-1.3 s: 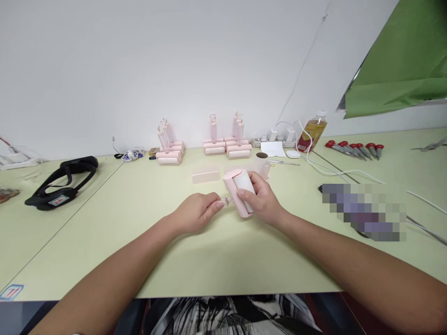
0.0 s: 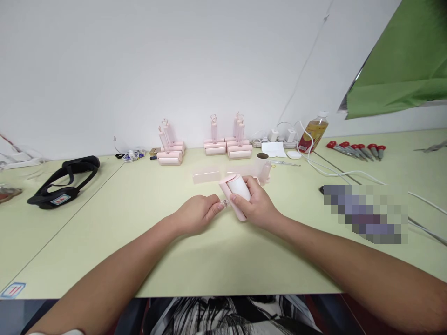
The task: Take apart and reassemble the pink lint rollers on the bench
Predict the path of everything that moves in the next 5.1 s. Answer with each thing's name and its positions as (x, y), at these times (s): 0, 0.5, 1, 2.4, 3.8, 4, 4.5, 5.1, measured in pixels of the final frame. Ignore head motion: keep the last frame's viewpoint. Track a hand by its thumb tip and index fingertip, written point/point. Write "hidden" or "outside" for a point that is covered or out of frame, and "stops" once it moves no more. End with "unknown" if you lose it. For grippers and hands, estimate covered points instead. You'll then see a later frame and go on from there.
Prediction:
pink lint roller head with white roll: (237, 195) (235, 198) (238, 191) (214, 176) (213, 180) (213, 179) (217, 178) (205, 188)
translucent pink roller handle: (223, 203) (223, 206) (224, 198) (229, 204) (228, 206) (228, 206) (229, 203) (220, 191)
translucent pink roller cover: (207, 177) (207, 177) (207, 177) (196, 169) (210, 172) (211, 172) (216, 169) (212, 182)
left hand: (223, 205)/(213, 214) (224, 205)/(215, 215) (224, 200)/(213, 210) (194, 175)/(189, 173) (198, 174)/(199, 172) (200, 176)/(201, 174) (212, 198)/(213, 173) (207, 193)/(208, 181)
right hand: (231, 194)/(234, 185) (229, 197)/(234, 188) (233, 191)/(237, 179) (223, 203)/(223, 206) (221, 205)/(223, 209) (221, 205)/(223, 209) (223, 201)/(223, 207) (230, 209)/(230, 185)

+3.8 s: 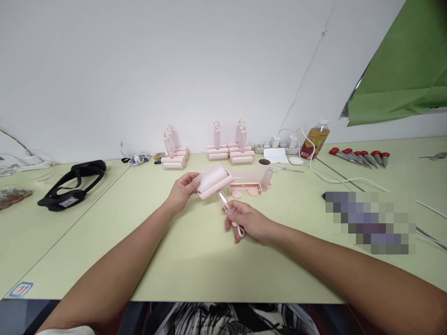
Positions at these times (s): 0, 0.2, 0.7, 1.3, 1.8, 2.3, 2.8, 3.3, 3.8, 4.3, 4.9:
pink lint roller head with white roll: (215, 185) (215, 184) (219, 183) (207, 193) (205, 192) (201, 193) (205, 201) (208, 204) (207, 204) (211, 207) (209, 201)
translucent pink roller handle: (230, 211) (231, 211) (231, 208) (223, 196) (224, 195) (220, 192) (222, 203) (226, 212) (223, 212) (229, 215) (224, 204)
translucent pink roller cover: (212, 177) (213, 177) (218, 175) (215, 187) (215, 194) (216, 203) (216, 212) hidden hidden hidden hidden
left hand: (201, 180)/(202, 177) (203, 181)/(204, 179) (214, 203)/(216, 178) (210, 198)/(210, 186) (208, 197)/(209, 188) (205, 196)/(207, 187) (207, 206)/(212, 198) (212, 211)/(218, 202) (211, 210)/(216, 201) (217, 215)/(222, 208) (211, 208)/(218, 195)
right hand: (223, 210)/(226, 215) (223, 210)/(226, 214) (225, 206)/(225, 212) (232, 214)/(232, 190) (239, 205)/(226, 196) (238, 204)/(229, 191) (238, 211)/(234, 190) (243, 226)/(229, 214) (238, 224)/(230, 203) (246, 229)/(231, 220) (227, 221)/(226, 189)

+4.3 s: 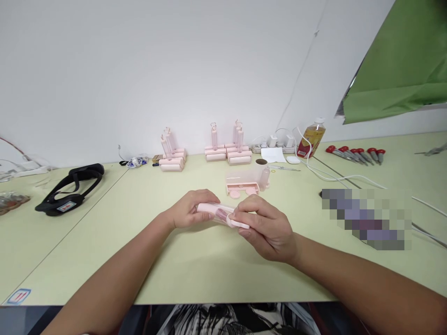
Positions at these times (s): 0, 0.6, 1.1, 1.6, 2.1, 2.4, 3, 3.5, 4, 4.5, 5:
pink lint roller head with white roll: (208, 208) (206, 202) (217, 208) (209, 173) (217, 161) stops
translucent pink roller handle: (226, 216) (221, 205) (213, 181) (205, 154) (215, 143) stops
white lint roll with cardboard core: (260, 169) (260, 169) (260, 169) (260, 169) (260, 169) (260, 169) (260, 169) (259, 167) (247, 146) (215, 207) (218, 206)
left hand: (215, 216)/(220, 209) (209, 209)/(216, 196) (215, 220)/(214, 204) (208, 176)/(205, 168) (220, 164)/(212, 152) (220, 163)/(213, 149) (217, 163)/(213, 152) (256, 168)/(261, 167) (243, 143)/(237, 142) (216, 206)/(212, 190) (222, 211)/(217, 188)
right hand: (243, 230)/(228, 221) (225, 222)/(224, 189) (224, 218)/(222, 201) (221, 222)/(216, 204) (221, 225)/(213, 210) (221, 225)/(213, 211) (220, 224)/(213, 213) (221, 224)/(214, 215) (235, 207)/(233, 200) (243, 209)/(240, 203) (233, 212)/(234, 209)

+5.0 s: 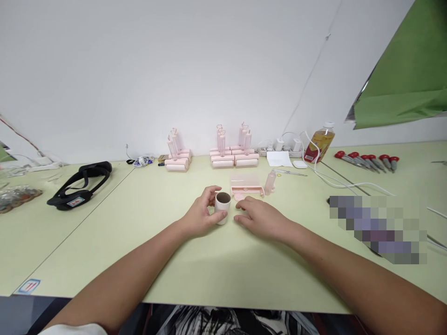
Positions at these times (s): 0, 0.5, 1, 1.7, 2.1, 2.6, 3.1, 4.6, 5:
white lint roll with cardboard core: (222, 207) (217, 191) (212, 189) (215, 189) (220, 191) (213, 190) (223, 203) (236, 210) (224, 200)
round pink end cap: (256, 194) (256, 194) (256, 194) (256, 194) (256, 194) (256, 194) (244, 220) (243, 203) (232, 194)
left hand: (226, 213)/(222, 190) (209, 182)/(211, 186) (203, 180)/(207, 183) (205, 180)/(209, 183) (209, 181)/(216, 185) (209, 175)/(214, 178) (226, 213)/(233, 198) (238, 217)/(242, 200) (231, 208)/(229, 191)
right hand: (237, 214)/(238, 211) (209, 272)/(191, 239) (208, 280)/(189, 245) (206, 287)/(181, 258) (208, 260)/(190, 228) (216, 251)/(214, 247) (244, 226)/(248, 224) (230, 208)/(237, 202) (236, 207)/(243, 189)

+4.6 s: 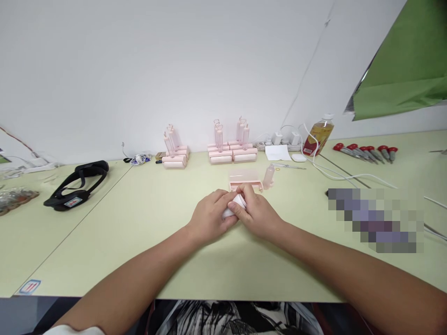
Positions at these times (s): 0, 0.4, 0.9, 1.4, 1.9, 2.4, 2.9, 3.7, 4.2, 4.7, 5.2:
white lint roll with cardboard core: (234, 206) (222, 196) (220, 193) (220, 192) (215, 189) (206, 182) (207, 183) (217, 192) (218, 191) (223, 201) (222, 204)
round pink end cap: (241, 198) (230, 189) (226, 186) hidden hidden hidden hidden hidden hidden hidden hidden
round pink end cap: (237, 193) (237, 193) (237, 193) (240, 199) (242, 201) (223, 200) (231, 207) (234, 193) (235, 191) (232, 187) (227, 186)
left hand: (237, 213)/(241, 195) (229, 204)/(227, 187) (226, 200)/(219, 177) (217, 188)/(201, 189) (209, 183)/(204, 182) (201, 179)/(196, 179) (202, 180)/(197, 180) (210, 185)/(208, 187) (212, 185)/(208, 187) (229, 205)/(229, 196) (231, 208)/(230, 187)
right hand: (229, 204)/(235, 197) (234, 202)/(241, 184) (239, 195)/(236, 183) (239, 203)/(245, 206) (242, 204)/(246, 205) (230, 213)/(221, 202) (233, 209)/(231, 211) (234, 198)/(232, 188) (236, 196)/(231, 182) (239, 191)/(233, 182) (231, 210)/(220, 184)

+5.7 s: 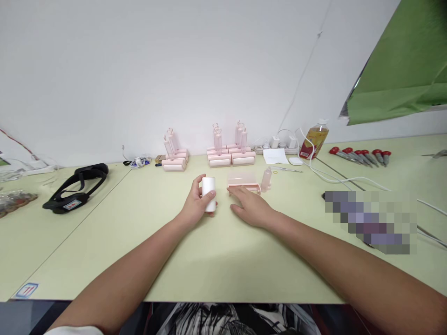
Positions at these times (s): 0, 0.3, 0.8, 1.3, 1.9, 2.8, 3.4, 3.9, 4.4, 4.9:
white lint roll with cardboard core: (209, 195) (202, 190) (196, 186) (200, 190) (204, 195) (203, 193) (203, 195) (211, 199) (216, 206) (215, 207)
pink lint roller frame: (244, 188) (223, 195) (221, 193) (221, 197) (221, 198) (221, 197) (223, 198) (223, 218) (225, 219) (220, 219)
left hand: (217, 190)/(206, 176) (208, 185)/(197, 174) (201, 180)/(192, 171) (204, 183)/(199, 178) (209, 188)/(204, 182) (208, 188)/(203, 180) (208, 187)/(205, 185) (216, 190)/(212, 186) (224, 199)/(221, 191) (221, 208)/(225, 191)
right hand: (234, 205)/(227, 189) (234, 203)/(219, 192) (236, 201)/(229, 192) (237, 202)/(232, 201) (240, 202)/(228, 192) (238, 203)/(233, 195) (236, 190)/(231, 188) (230, 193)/(230, 203) (229, 191)/(230, 203) (228, 194)/(228, 206)

